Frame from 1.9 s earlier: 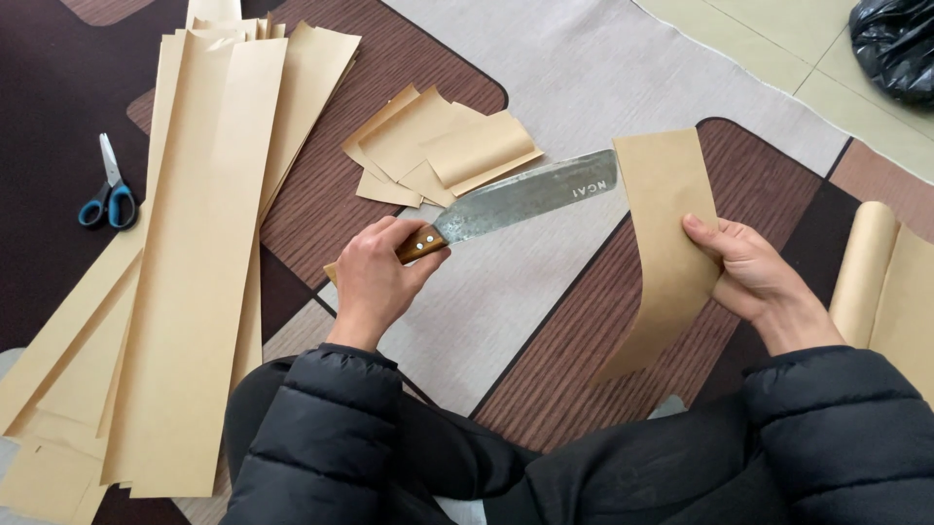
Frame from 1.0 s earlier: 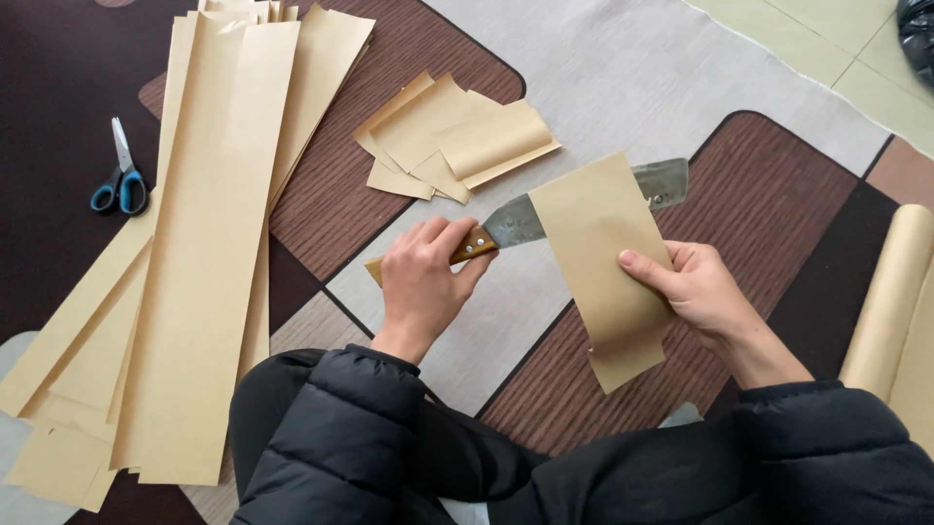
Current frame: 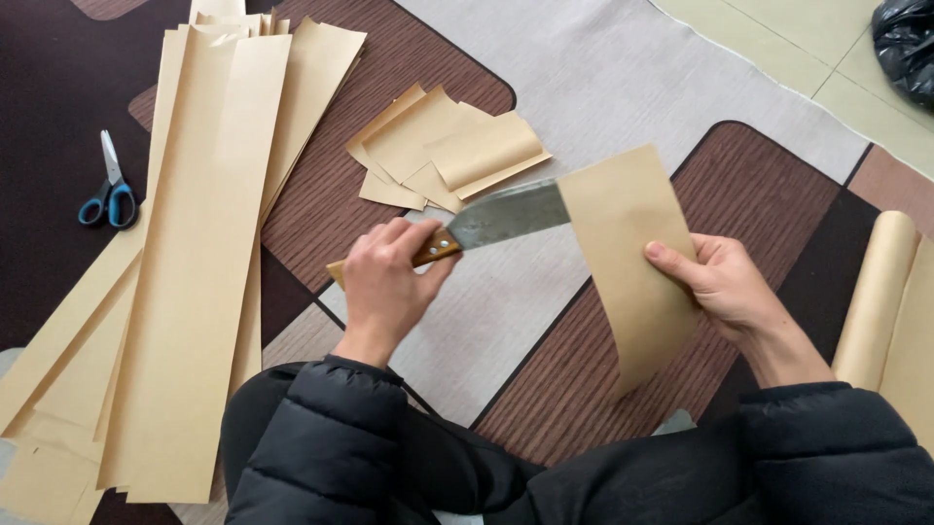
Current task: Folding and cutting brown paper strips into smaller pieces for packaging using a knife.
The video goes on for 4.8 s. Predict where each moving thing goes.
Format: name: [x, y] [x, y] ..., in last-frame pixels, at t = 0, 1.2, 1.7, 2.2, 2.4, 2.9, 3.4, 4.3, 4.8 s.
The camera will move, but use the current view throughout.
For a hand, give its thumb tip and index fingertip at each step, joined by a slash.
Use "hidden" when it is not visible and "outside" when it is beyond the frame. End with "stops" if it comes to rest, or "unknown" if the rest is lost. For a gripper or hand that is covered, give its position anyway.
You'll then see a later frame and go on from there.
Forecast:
wooden-handled knife: [489, 223] [510, 238] [487, 227] [342, 180] [296, 214] [307, 234] [303, 249] stops
brown paper strip: [630, 262] [603, 291] [606, 287] [620, 297] [629, 309] [651, 291] [583, 273] [492, 265] [524, 286]
left hand: [453, 253]/[438, 228] [474, 262]/[464, 236] [450, 254]/[441, 226] [337, 228]/[312, 214] [292, 255]/[277, 249] [343, 264]/[320, 238] [519, 310]/[504, 271] [406, 255]/[400, 226] [525, 317]/[542, 276]
right hand: [652, 250]/[648, 264] [616, 278]/[621, 286] [623, 274]/[627, 286] [622, 282]/[626, 281] [614, 286]/[625, 275] [663, 244]/[658, 233] [618, 252]/[607, 240] [597, 282]/[596, 281] [575, 297]/[575, 300]

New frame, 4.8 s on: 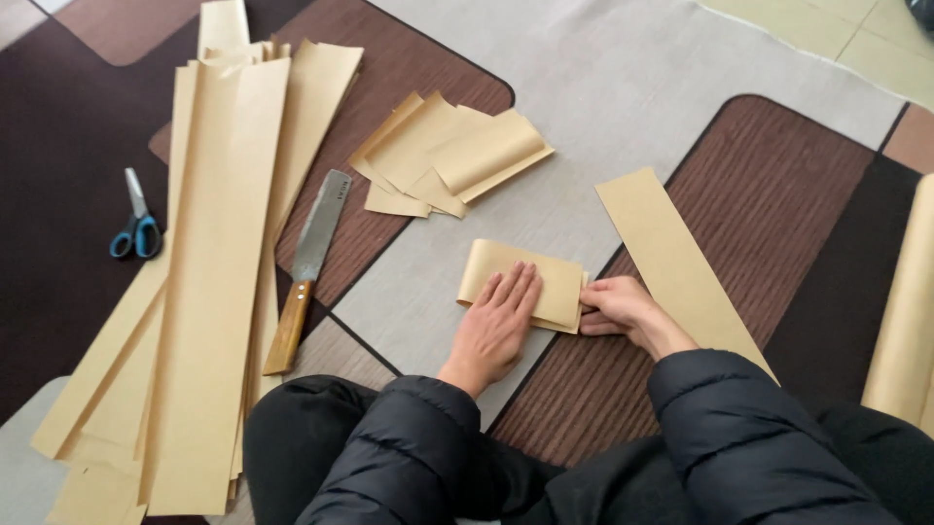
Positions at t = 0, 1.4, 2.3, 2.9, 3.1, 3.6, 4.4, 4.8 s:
brown paper strip: [525, 286] [533, 287] [533, 287] [543, 293] [556, 296] [565, 299] [560, 295] [558, 293]
left hand: [524, 319]/[538, 276] [488, 295]/[490, 256] [487, 296]/[491, 257] [493, 298]/[496, 265] [502, 300]/[510, 271] [507, 305]/[517, 273] [485, 347]/[519, 328] [348, 265]/[317, 252]
right hand: [581, 292]/[582, 295] [587, 285]/[593, 289] [586, 287]/[592, 291] [597, 290]/[608, 291] [612, 295]/[625, 294] [536, 300]/[529, 278] [529, 299]/[521, 269] [532, 302]/[542, 268]

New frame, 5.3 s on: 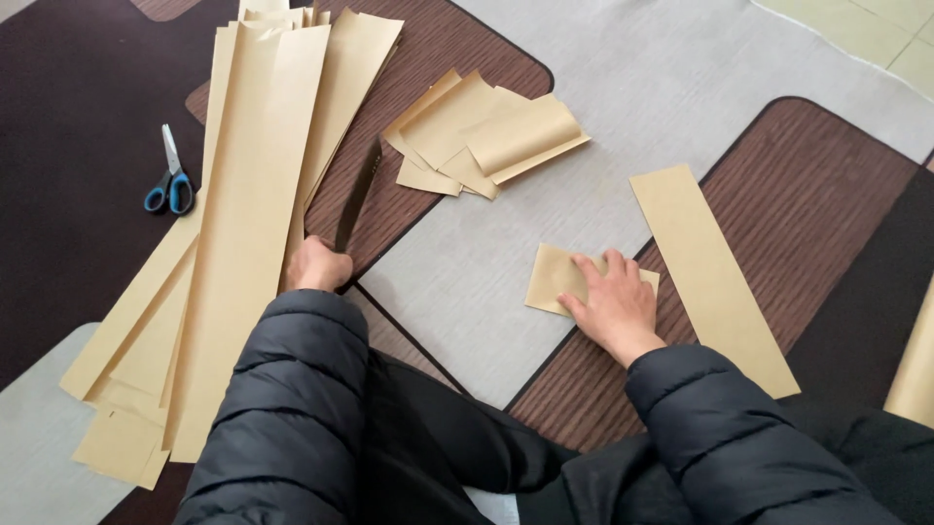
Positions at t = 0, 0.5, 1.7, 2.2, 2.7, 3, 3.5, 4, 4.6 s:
wooden-handled knife: [346, 230] [358, 227] [458, 269] [465, 272] [455, 243] [455, 240] [456, 274] [454, 310] [411, 278]
left hand: [337, 261]/[320, 246] [364, 253]/[356, 239] [435, 284]/[431, 275] [448, 283]/[443, 278] [438, 252]/[436, 245] [437, 249]/[433, 248] [434, 273]/[430, 279] [424, 298]/[428, 307] [401, 287]/[402, 275]
right hand: [565, 297]/[581, 261] [572, 302]/[594, 268] [568, 284]/[576, 255] [547, 298]/[569, 251] [546, 302]/[569, 253] [551, 298]/[568, 256] [553, 308]/[569, 251] [558, 313]/[569, 250] [562, 294]/[585, 238]

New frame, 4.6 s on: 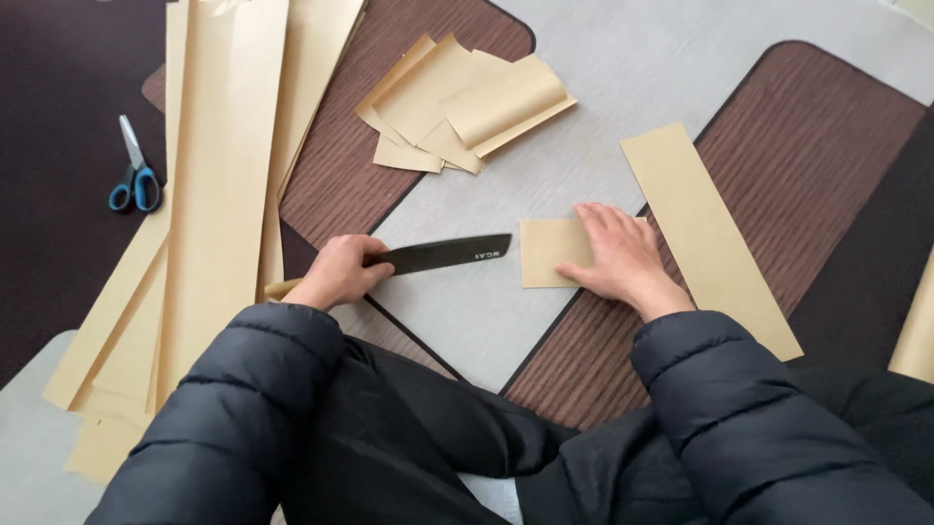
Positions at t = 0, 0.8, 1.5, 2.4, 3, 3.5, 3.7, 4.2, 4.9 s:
wooden-handled knife: [394, 261] [374, 251] [374, 251] [394, 232] [482, 182] [484, 192] [485, 192] [496, 197] [523, 196]
brown paper strip: [585, 252] [591, 291] [561, 288] [689, 196] [699, 175] [702, 167] [698, 169] [646, 192] [622, 218]
left hand: [388, 271]/[389, 259] [553, 254]/[541, 234] [521, 213]/[526, 231] [348, 255]/[342, 234] [458, 232]/[439, 214] [461, 234]/[446, 213] [461, 234]/[446, 213] [470, 239]/[455, 212] [505, 235]/[487, 209]
right hand: [554, 268]/[574, 208] [603, 283]/[609, 273] [567, 297]/[577, 300] [709, 213]/[692, 226] [717, 191]/[695, 202] [718, 186]/[698, 196] [716, 186]/[695, 198] [664, 209]/[669, 220] [640, 231]/[646, 238]

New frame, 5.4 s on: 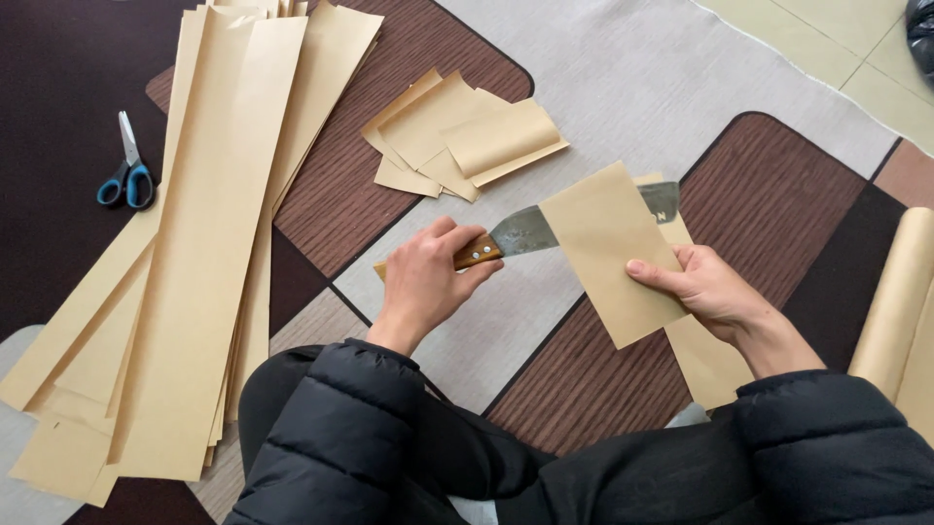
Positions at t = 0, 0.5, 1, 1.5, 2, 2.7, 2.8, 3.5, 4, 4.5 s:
wooden-handled knife: [525, 232] [503, 221] [522, 227] [493, 221] [517, 230] [480, 219] [441, 192] [444, 260] stops
brown paper strip: [616, 255] [638, 242] [604, 256] [627, 250] [596, 269] [601, 278] [602, 281] [620, 232] [549, 230] [457, 136]
left hand: [496, 267]/[481, 235] [468, 257]/[457, 231] [494, 263]/[482, 233] [457, 260]/[446, 225] [493, 264]/[481, 230] [448, 255]/[437, 221] [425, 240]/[408, 212] [441, 280]/[433, 244] [519, 262]/[511, 255] [432, 153]/[390, 151]
right hand: [637, 269]/[641, 276] [658, 257]/[657, 265] [623, 272]/[627, 278] [648, 265]/[654, 272] [618, 282]/[624, 285] [623, 289]/[631, 291] [624, 288]/[630, 291] [622, 252]/[623, 247] [579, 275]/[577, 253] [588, 280]/[579, 265]

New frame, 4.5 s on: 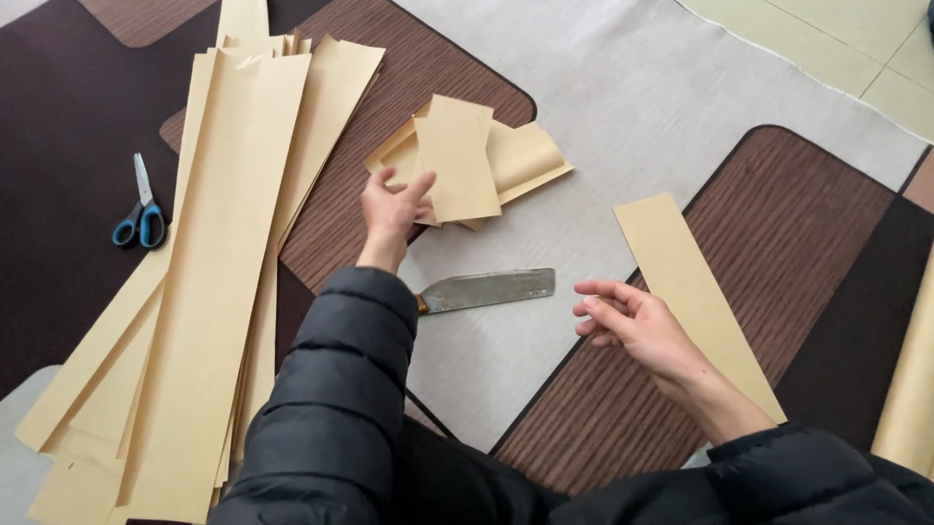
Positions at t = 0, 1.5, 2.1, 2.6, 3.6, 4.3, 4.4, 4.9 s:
wooden-handled knife: [442, 296] [391, 245] stops
brown paper strip: [698, 306] [588, 332] [582, 332] [545, 346] [530, 306] [552, 310] stops
left hand: [433, 176]/[394, 173] [368, 292]/[357, 280] [500, 308]/[476, 325] [450, 249]/[453, 250] [543, 336]/[563, 293] [527, 321]/[532, 277] [510, 313]/[513, 268] [499, 308]/[497, 264]
right hand: [590, 303]/[582, 287] [594, 322]/[600, 286] [602, 319]/[612, 316] [583, 329]/[582, 325] [589, 309]/[588, 313] stops

